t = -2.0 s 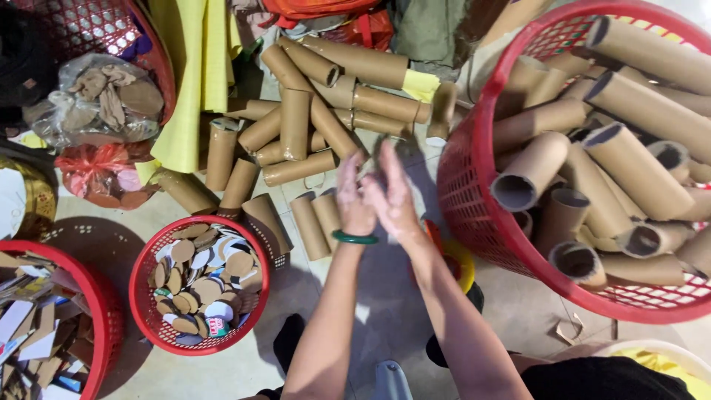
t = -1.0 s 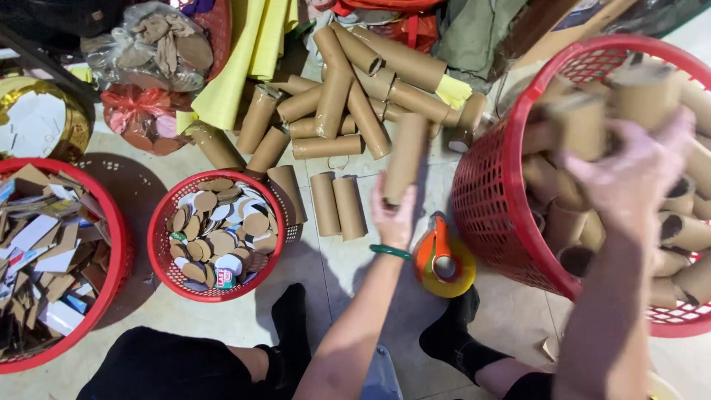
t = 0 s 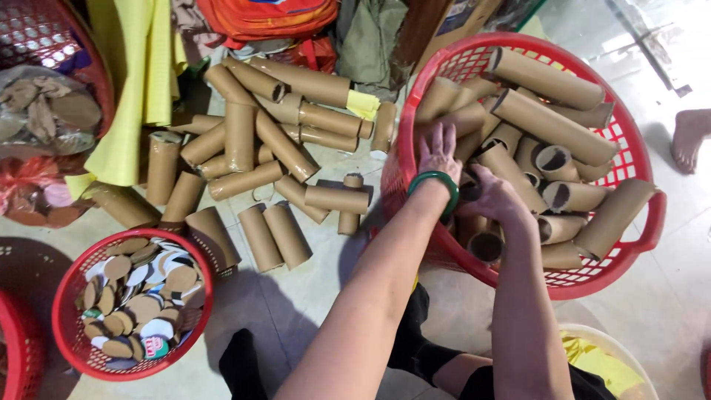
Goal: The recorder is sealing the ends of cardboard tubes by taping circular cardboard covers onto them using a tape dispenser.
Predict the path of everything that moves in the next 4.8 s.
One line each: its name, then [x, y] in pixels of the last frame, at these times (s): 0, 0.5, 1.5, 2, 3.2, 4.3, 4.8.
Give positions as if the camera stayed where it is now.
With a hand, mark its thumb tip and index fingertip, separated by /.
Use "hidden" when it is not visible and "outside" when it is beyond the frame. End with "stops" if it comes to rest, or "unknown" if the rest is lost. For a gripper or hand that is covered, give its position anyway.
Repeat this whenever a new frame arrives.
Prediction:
bunch of cardboard tubes: [472, 150] [481, 159] [351, 154] [277, 198] [277, 198] hidden hidden
bunch of long cardboard tubes: hidden hidden hidden [560, 135] [507, 127] [311, 186] hidden
left hand: [456, 166]/[454, 160] [456, 153]/[457, 139] [367, 214]/[340, 170] [408, 171]/[404, 132] [429, 111]/[439, 93] [446, 152]/[444, 122] [452, 156]/[419, 122]
right hand: [462, 212]/[476, 166] [486, 178]/[516, 137] [389, 191]/[407, 134] [421, 135]/[449, 91] [476, 161]/[483, 118] [483, 164]/[490, 133] [475, 176]/[494, 145]

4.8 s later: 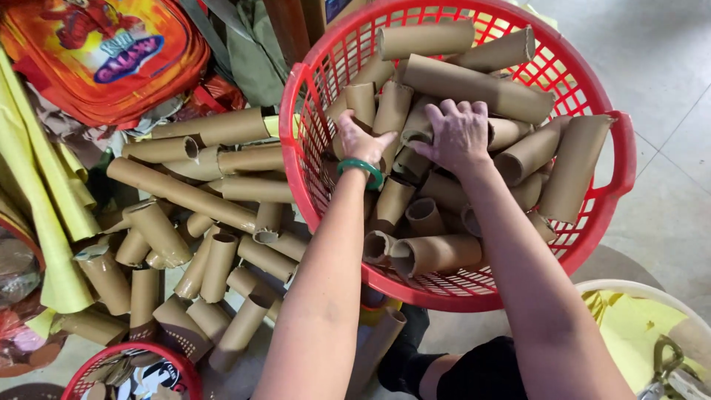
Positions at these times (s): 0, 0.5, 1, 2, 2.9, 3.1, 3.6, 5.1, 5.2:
bunch of cardboard tubes: [394, 117] [442, 117] [436, 74] [272, 259] [272, 259] [272, 259] [272, 259] hidden hidden
bunch of cardboard tubes: hidden hidden hidden [425, 220] [436, 200] [438, 201] [442, 181] [226, 342] [229, 349]
left hand: [394, 138]/[351, 113] [441, 156]/[389, 102] [455, 132]/[393, 73] [402, 200]/[378, 162] [451, 218]/[417, 154] [457, 223]/[418, 153] [434, 198]/[429, 175] [284, 318]/[235, 303] [286, 320]/[234, 307]
right hand: [420, 154]/[428, 116] [473, 133]/[493, 117] [494, 85]/[507, 79] [395, 162]/[391, 136] [433, 154]/[431, 151] [430, 154]/[428, 142] [459, 129]/[457, 128] [302, 289]/[296, 275] [309, 305]/[301, 286]

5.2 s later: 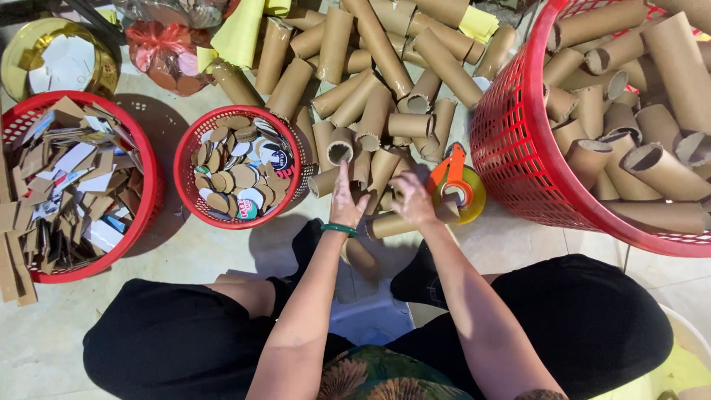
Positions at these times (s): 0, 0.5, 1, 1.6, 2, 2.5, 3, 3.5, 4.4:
orange tape dispenser: [455, 188] [455, 188] [455, 188] [455, 188] [455, 188] [455, 188] [455, 186] [399, 166] [403, 159]
cardboard tube: [360, 258] [360, 258] [360, 258] [360, 258] [329, 254] [335, 155] [357, 178] [361, 173] [347, 182]
bunch of cardboard tubes: [367, 169] [356, 172] [343, 156] [350, 104] [346, 128] stops
left hand: [367, 195]/[339, 157] [353, 214]/[320, 184] [346, 234]/[328, 189] [335, 164]/[341, 135] [338, 221]/[338, 209] [347, 169]/[343, 164] [359, 194]/[350, 161] [366, 193]/[350, 160] [256, 187]/[238, 184]
right hand: [388, 198]/[390, 179] [388, 208]/[385, 188] [348, 203]/[380, 172] [364, 148]/[395, 128] [347, 221]/[342, 197] [379, 175]/[383, 159] [428, 187]/[468, 178] [403, 174]/[426, 159] [410, 170]/[424, 151]

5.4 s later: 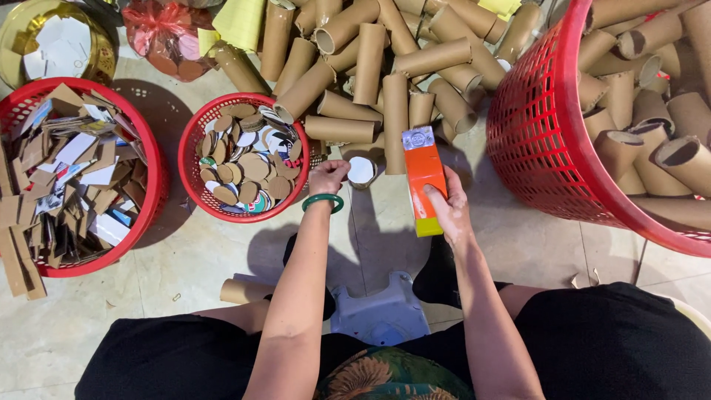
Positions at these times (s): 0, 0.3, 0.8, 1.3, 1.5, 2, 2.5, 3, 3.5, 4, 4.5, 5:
orange tape dispenser: [424, 180] [423, 183] [411, 202] [404, 201] [426, 210] [404, 204] [404, 209] [408, 205] [390, 202] [402, 200] [390, 204] [388, 201]
cardboard tube: [363, 177] [363, 177] [363, 177] [363, 177] [363, 177] [363, 177] [365, 180] [351, 175] [348, 175] [348, 175] [348, 175] [354, 170]
left hand: [347, 165]/[346, 164] [353, 164]/[351, 163] [352, 148]/[346, 151] [368, 151]/[373, 154] [337, 141]/[337, 143] [343, 159]/[342, 161] [381, 178]/[358, 157] [357, 181]/[356, 139] [352, 170]/[360, 172] [342, 159]/[342, 162] [338, 154]/[332, 157] [371, 165]/[359, 152]
right hand: [429, 187]/[437, 165] [427, 190]/[436, 167] [426, 208]/[429, 179] [422, 212]/[419, 177] [442, 219]/[435, 189] [400, 213]/[414, 186] [398, 214]/[408, 193] [403, 219]/[413, 187] [409, 218]/[403, 185] [419, 219]/[413, 184] [384, 216]/[399, 190] [382, 214]/[394, 191]

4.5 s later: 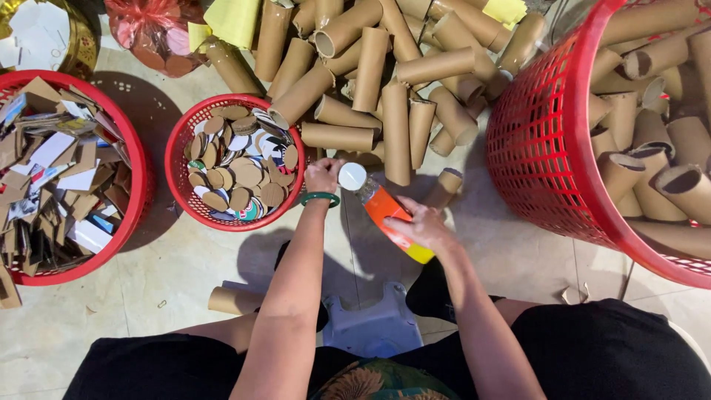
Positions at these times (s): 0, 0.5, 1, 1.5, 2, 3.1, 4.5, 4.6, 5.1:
orange tape dispenser: [394, 220] [393, 225] [414, 231] [440, 209] [487, 178] [427, 182] [417, 199] stops
cardboard tube: [352, 183] [356, 180] [351, 171] [351, 165] [353, 116] [386, 87] stops
white cardboard disc: [352, 176] [357, 175] [351, 169] [349, 164] [309, 97] hidden hidden hidden hidden
cardboard tube: [442, 190] [442, 190] [442, 190] [442, 190] [442, 190] [363, 193] [356, 191] stops
left hand: [338, 158]/[332, 161] [374, 175]/[361, 161] [364, 164]/[343, 154] [373, 163]/[339, 150] [361, 110]/[321, 115] [367, 200]/[360, 175] [343, 179]/[342, 176] stops
right hand: [386, 227]/[401, 200] [384, 227]/[396, 201] [388, 237]/[406, 206] [435, 213]/[448, 187] [483, 184]/[501, 163] [428, 184]/[435, 163] [415, 202]/[428, 177] stops

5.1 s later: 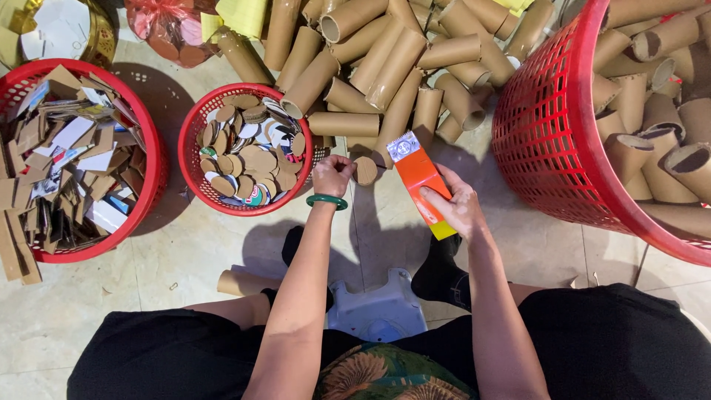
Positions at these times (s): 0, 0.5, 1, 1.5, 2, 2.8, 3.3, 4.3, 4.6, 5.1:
orange tape dispenser: [422, 184] [411, 187] [444, 213] [415, 209] [419, 212] [412, 199] [409, 206] [416, 198] [425, 212] [447, 187]
cardboard tube: [364, 176] [364, 176] [364, 176] [364, 176] [368, 177] [362, 175] [360, 174] [374, 158] [374, 161] [353, 12]
brown cardboard disc: [364, 170] [366, 172] [366, 172] [366, 172] [369, 172] [363, 170] [360, 169] [374, 154] [375, 157] hidden
left hand: [354, 164]/[348, 162] [366, 143]/[374, 146] [328, 149]/[329, 157] [361, 164]/[355, 161] [376, 175]/[363, 152] [367, 152]/[373, 156] [342, 152]/[339, 155] [396, 154]/[372, 141] [384, 164]/[359, 148] [376, 88]/[357, 90]
right hand: [423, 192]/[434, 166] [428, 207]/[424, 169] [443, 219]/[443, 190] [409, 215]/[419, 186] [396, 223]/[410, 189] [425, 212]/[418, 179] [404, 216]/[413, 185] [395, 210]/[410, 178] [401, 219]/[414, 188] [439, 195]/[448, 168]

